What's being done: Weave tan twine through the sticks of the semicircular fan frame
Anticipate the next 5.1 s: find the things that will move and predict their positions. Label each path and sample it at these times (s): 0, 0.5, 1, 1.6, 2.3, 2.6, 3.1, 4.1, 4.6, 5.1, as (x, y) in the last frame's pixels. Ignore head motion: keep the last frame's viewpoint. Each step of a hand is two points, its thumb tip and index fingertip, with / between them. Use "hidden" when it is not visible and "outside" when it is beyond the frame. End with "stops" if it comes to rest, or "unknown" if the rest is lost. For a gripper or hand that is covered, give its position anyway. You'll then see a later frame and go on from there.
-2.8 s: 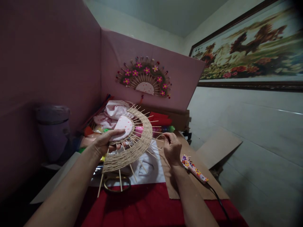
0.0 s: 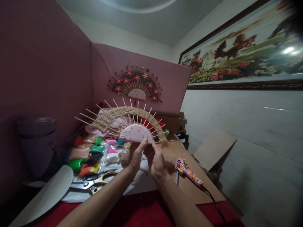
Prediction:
semicircular woven fan frame: (132, 125) (140, 137) (141, 145) (143, 154) (143, 155) (143, 155) (146, 151) (150, 145) (151, 145) (153, 145)
tan twine strand: hidden hidden (126, 151) (122, 137) (121, 138) (123, 139) (125, 141) (127, 144) (130, 145) (128, 143)
left hand: (147, 140)/(147, 138) (141, 146)/(142, 144) (133, 153)/(135, 153) (124, 139)/(126, 137) (124, 140)/(125, 141) (126, 143)/(127, 138) (122, 142)/(128, 140) (126, 143)/(128, 144) (130, 147)/(134, 146) (127, 140)/(129, 150)

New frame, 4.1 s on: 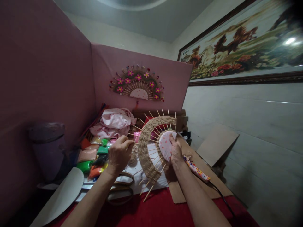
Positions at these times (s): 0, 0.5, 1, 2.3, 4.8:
semicircular woven fan frame: (156, 144) (157, 144) (158, 144) (161, 139) hidden
tan twine strand: (134, 144) (137, 145) (135, 143) (140, 145) (144, 151)
left hand: (133, 143)/(134, 144) (137, 146)/(140, 146) (135, 140)/(137, 150) (139, 146)/(142, 146) (146, 150)/(146, 153)

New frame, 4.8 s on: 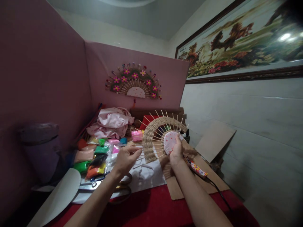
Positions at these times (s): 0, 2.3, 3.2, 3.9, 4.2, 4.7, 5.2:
semicircular woven fan frame: hidden (166, 132) (170, 131) (173, 130) (172, 130) (170, 130) (167, 129)
tan twine strand: (141, 149) (136, 145) (145, 148) (143, 148) (143, 149) (147, 155) (143, 150)
left hand: (143, 149)/(144, 151) (132, 141)/(142, 151) (143, 148)/(144, 151) (142, 150)/(140, 153) (141, 151)/(141, 153) (146, 156)/(146, 161) (143, 153)/(143, 153)

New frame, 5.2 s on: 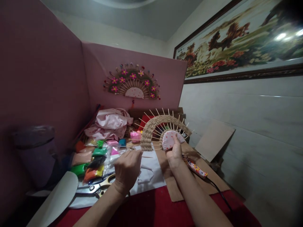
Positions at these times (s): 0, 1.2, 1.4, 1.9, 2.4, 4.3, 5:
tan twine strand: (142, 151) (141, 150) (141, 150) (135, 148) (135, 146) (139, 149) (138, 152)
left hand: (141, 154)/(142, 155) (141, 151)/(142, 151) (141, 150)/(141, 151) (136, 149)/(134, 150) (131, 149)/(131, 151) (140, 148)/(143, 159) (140, 149)/(141, 149)

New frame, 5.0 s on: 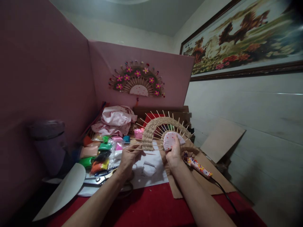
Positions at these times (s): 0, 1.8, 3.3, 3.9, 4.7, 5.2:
semicircular woven fan frame: (166, 131) hidden (167, 128) (168, 128) (169, 127) (171, 127)
tan twine strand: (141, 148) (137, 145) (134, 141) (128, 143) (134, 141) (124, 140)
left hand: (143, 145)/(144, 145) (141, 149)/(139, 143) (132, 140)/(131, 141) (121, 136)/(120, 143) (127, 139)/(132, 139) (114, 134)/(111, 140)

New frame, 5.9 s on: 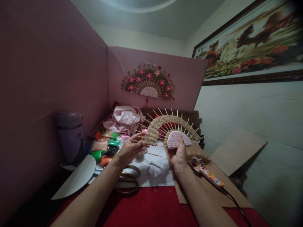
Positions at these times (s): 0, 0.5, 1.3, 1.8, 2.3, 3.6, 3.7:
semicircular woven fan frame: (172, 129) (171, 130) (173, 130) (172, 130) (171, 129) (164, 136) (163, 136)
tan twine strand: (144, 141) (143, 142) (145, 142) (144, 142) (141, 141) (133, 135) (133, 135)
left hand: (145, 143)/(146, 134) (146, 141)/(146, 139) (144, 142)/(145, 138) (146, 141)/(145, 140) (144, 140)/(144, 139) (134, 135)/(134, 136) (134, 135)/(134, 136)
right hand: (179, 136)/(177, 135) (178, 136)/(176, 135) (179, 136)/(177, 136) (180, 136)/(177, 135) (177, 136)/(175, 135) (172, 137)/(172, 136) (172, 136)/(171, 136)

